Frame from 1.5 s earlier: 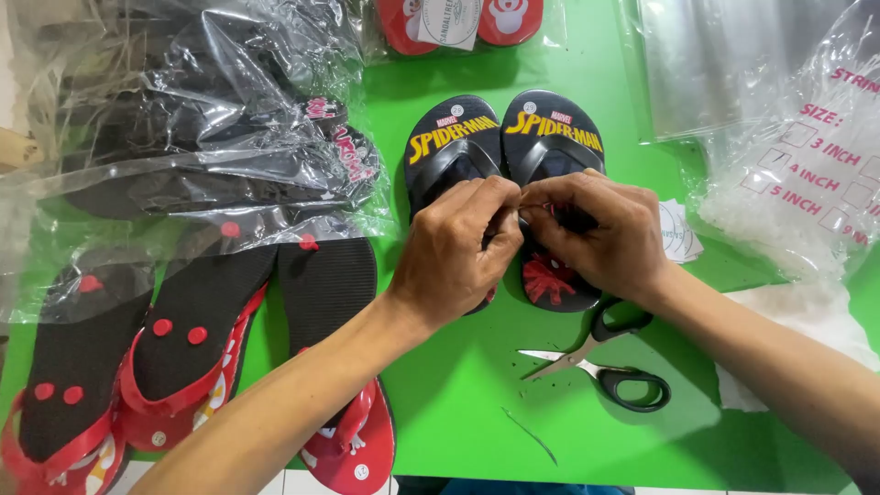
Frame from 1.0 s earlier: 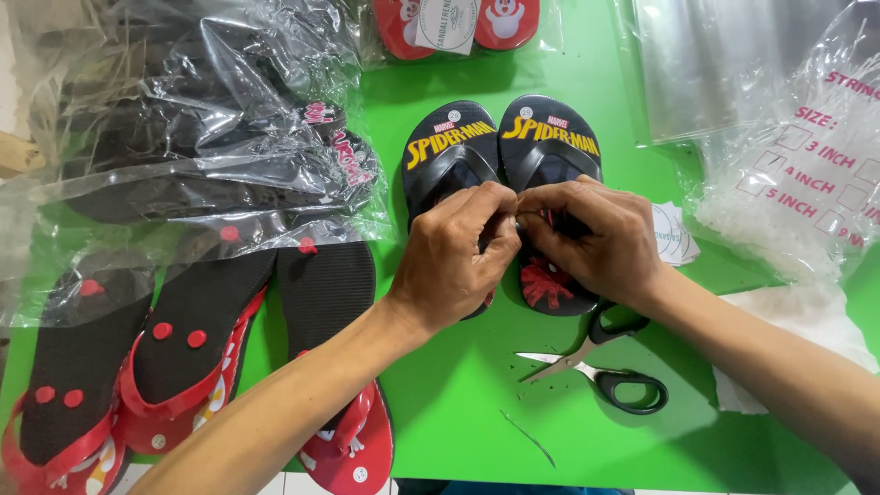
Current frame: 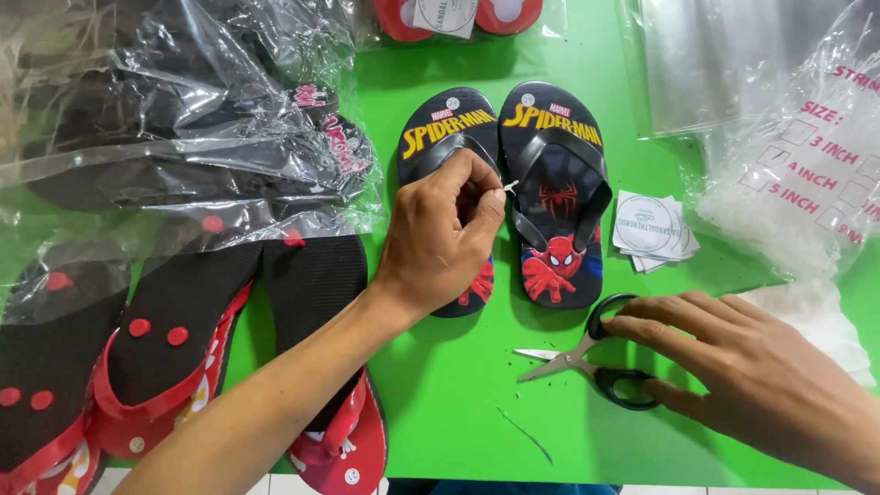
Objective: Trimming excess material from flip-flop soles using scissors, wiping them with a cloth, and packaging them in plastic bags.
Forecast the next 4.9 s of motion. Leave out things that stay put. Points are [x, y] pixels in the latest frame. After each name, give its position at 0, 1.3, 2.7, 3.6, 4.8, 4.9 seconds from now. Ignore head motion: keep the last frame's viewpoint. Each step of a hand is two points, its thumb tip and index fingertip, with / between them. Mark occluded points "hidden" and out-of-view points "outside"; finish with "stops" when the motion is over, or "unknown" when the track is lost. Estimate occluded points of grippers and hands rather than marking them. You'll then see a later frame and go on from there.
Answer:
black-handled scissors: [588, 360] [548, 247] [555, 235] [598, 357] stops
white wiping cloth: [804, 327] [804, 327] [804, 327] [804, 327] [758, 344] [758, 310]
small white plastic string pin: [509, 187] [499, 189] [500, 191] [515, 215] hidden hidden
left hand: [496, 193]/[490, 204] [486, 197]/[482, 206] [489, 197]/[483, 206] [481, 220]/[499, 215] [519, 331]/[551, 203] [531, 331]/[543, 185]
right hand: [642, 390]/[601, 322] [537, 296]/[553, 246] [576, 267]/[566, 228] [633, 384]/[591, 330] [783, 370]/[763, 335] [780, 332]/[783, 286]

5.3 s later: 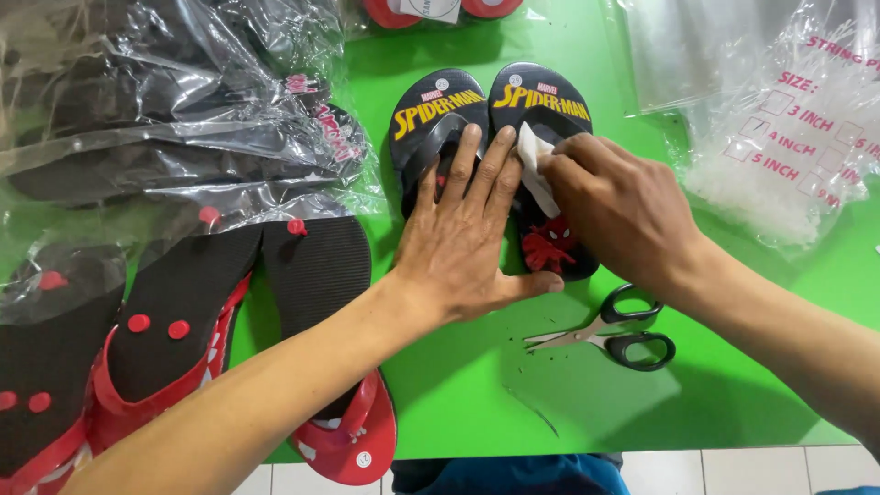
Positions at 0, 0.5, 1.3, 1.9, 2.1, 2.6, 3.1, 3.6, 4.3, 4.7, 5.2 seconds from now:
white wiping cloth: [538, 168] [560, 208] [624, 227] [493, 52] [488, 59] [381, 137] [388, 133] [422, 116] [449, 145] [409, 210] [403, 252]
left hand: [567, 286]/[516, 147] [556, 291]/[534, 158] [571, 295]/[537, 158] [558, 288]/[569, 188] [561, 288]/[566, 188] [558, 284]/[562, 190] [558, 286]/[561, 187] [560, 284]/[561, 187] [492, 363]/[460, 305] [494, 360]/[460, 292] [504, 370]/[461, 301]
right hand: [561, 175]/[553, 169] [587, 217]/[568, 198] [654, 224]/[627, 216] [512, 43]/[498, 48] [507, 45]/[496, 48] [404, 123]/[387, 131] [410, 115]/[391, 123] [448, 91]/[430, 103] [477, 142]/[459, 133] [457, 191]/[437, 194] [444, 242]/[427, 237]

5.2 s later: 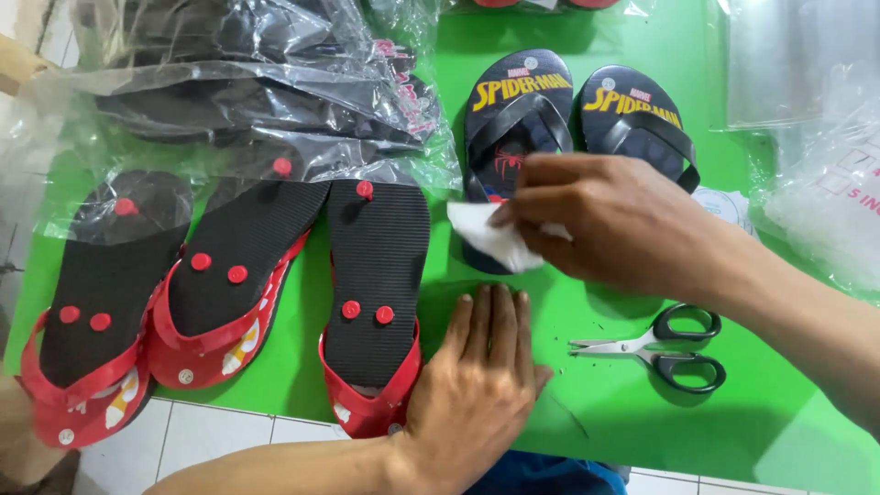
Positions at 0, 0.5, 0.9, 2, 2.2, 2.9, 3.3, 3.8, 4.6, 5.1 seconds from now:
white wiping cloth: [495, 232] [628, 239] [664, 231] [738, 89] [732, 156] [821, 23] [814, 337] [860, 361] stops
left hand: [545, 368]/[517, 293] [621, 265]/[585, 248] [598, 243]/[659, 151] [629, 308]/[651, 177] [630, 308]/[647, 179] [627, 311]/[642, 180] [616, 284]/[631, 176] [651, 287]/[670, 185] [636, 281]/[655, 180] [621, 274]/[641, 175]
right hand: [515, 231]/[497, 222] [609, 247]/[592, 232] [650, 244]/[645, 237] [732, 79]/[697, 81] [717, 124]/[688, 140] [834, 4]/outside [821, 347]/[790, 321] outside outside outside

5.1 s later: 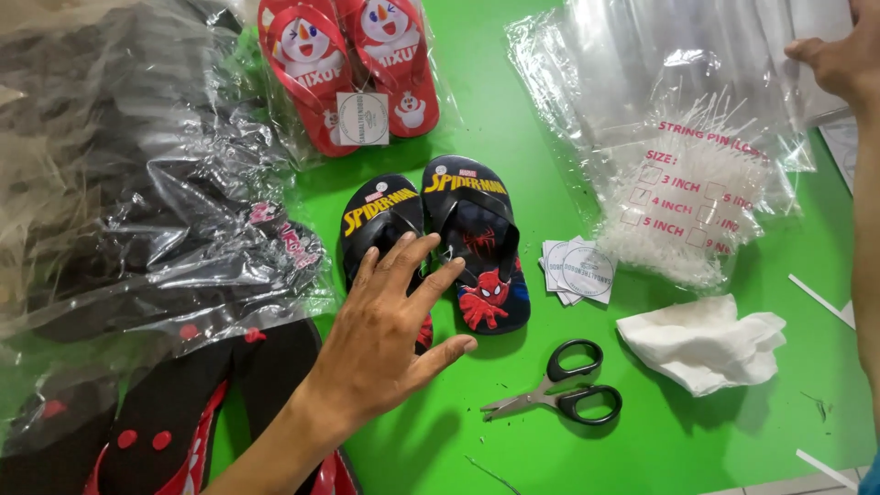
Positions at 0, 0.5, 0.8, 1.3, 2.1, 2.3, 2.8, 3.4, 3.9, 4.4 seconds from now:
clear plastic bag with white header: [797, 69] [761, 74] [305, 149] [289, 193] [389, 151] [396, 136] [508, 153] [515, 188] [385, 202] [375, 173]
left hand: [474, 342]/[460, 261] [469, 324]/[446, 238] [404, 302]/[318, 188] [356, 321]/[363, 248] [327, 256]/[267, 173] [407, 205]/[380, 139] [530, 251]/[524, 224] [530, 313]/[535, 280] [333, 178]/[343, 218] [347, 143]/[322, 130]
right hand: [790, 38]/[858, 0] outside [450, 242]/[398, 189] [385, 327]/[345, 247] [550, 152]/[536, 148] [466, 219]/[475, 236] [445, 208]/[422, 146] [348, 199]/[368, 34] [410, 313]/[394, 282] [464, 231]/[390, 250]

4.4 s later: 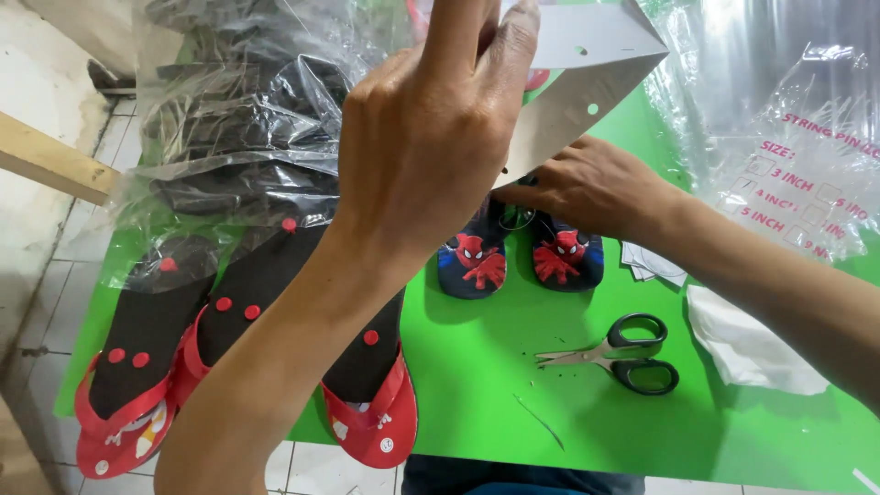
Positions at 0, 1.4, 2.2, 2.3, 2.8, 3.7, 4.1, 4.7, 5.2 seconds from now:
black Spider-Man flip-flop: [473, 237] [654, 225] [589, 231] [589, 230] [589, 211] [580, 205] [585, 211] [582, 209] [581, 202]
black Spider-Man flip-flop: [564, 227] [614, 262] [552, 262] [552, 261] [572, 249] [528, 242] stops
clear plastic bag with white header: [543, 62] [444, 95] [409, 106] [409, 105] [447, 106] [463, 107] [448, 109] stops
left hand: [524, 31]/[515, 7] [615, 157]/[616, 130] [521, 187]/[538, 185] [526, 182]/[542, 182] [547, 180]/[566, 176] [535, 181]/[545, 201] [542, 162]/[547, 166] [553, 149]/[548, 181] [549, 152]/[544, 163]
right hand: [552, 182]/[482, 184] [630, 216]/[632, 180] [557, 226]/[558, 215] [556, 223]/[557, 215] [578, 204]/[577, 194] [590, 312]/[575, 255] [606, 306]/[588, 236] [619, 290]/[594, 215] [626, 272]/[612, 210]

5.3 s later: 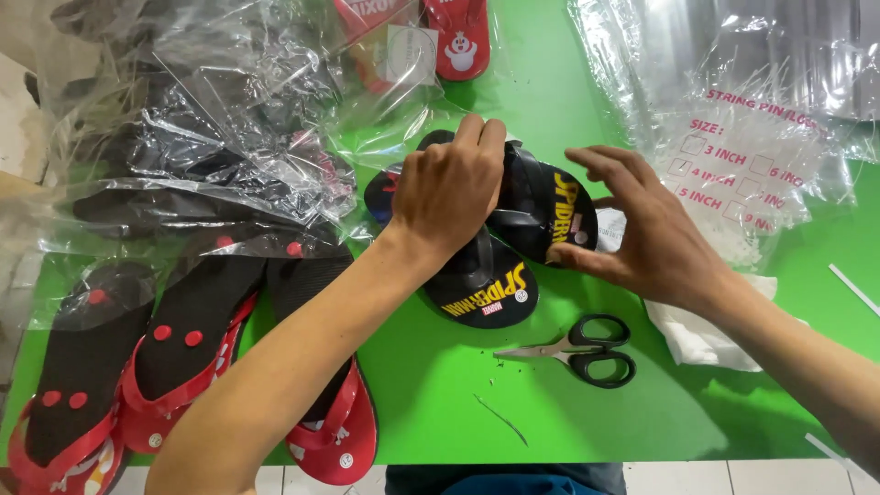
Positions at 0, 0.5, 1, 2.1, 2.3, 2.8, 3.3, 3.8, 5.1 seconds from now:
black Spider-Man flip-flop: [521, 197] [529, 189] [552, 192] [560, 186] [555, 192] [528, 217] [530, 227] [525, 242] [527, 229]
black Spider-Man flip-flop: [457, 250] [457, 250] [491, 248] [503, 239] [494, 241] [460, 243] [451, 235] [441, 240] [443, 229]
clear plastic bag with white header: [378, 103] [380, 99] [411, 95] [433, 102] [427, 112] [434, 127] [440, 141] [449, 148] [459, 145]
left hand: [483, 145]/[484, 160] [493, 140]/[502, 141] [515, 141]/[521, 132] [552, 321]/[515, 178] [546, 301]/[522, 185] [485, 285]/[476, 211] [504, 330]/[471, 194] [483, 322]/[465, 203] [480, 328]/[457, 182]
right hand: [562, 254]/[569, 158] [568, 198]/[561, 153] [587, 185]/[574, 154] [610, 177]/[594, 115] [600, 182]/[587, 120] [578, 222]/[544, 153] [515, 185]/[506, 177] [570, 296]/[506, 170] [536, 270]/[516, 173]

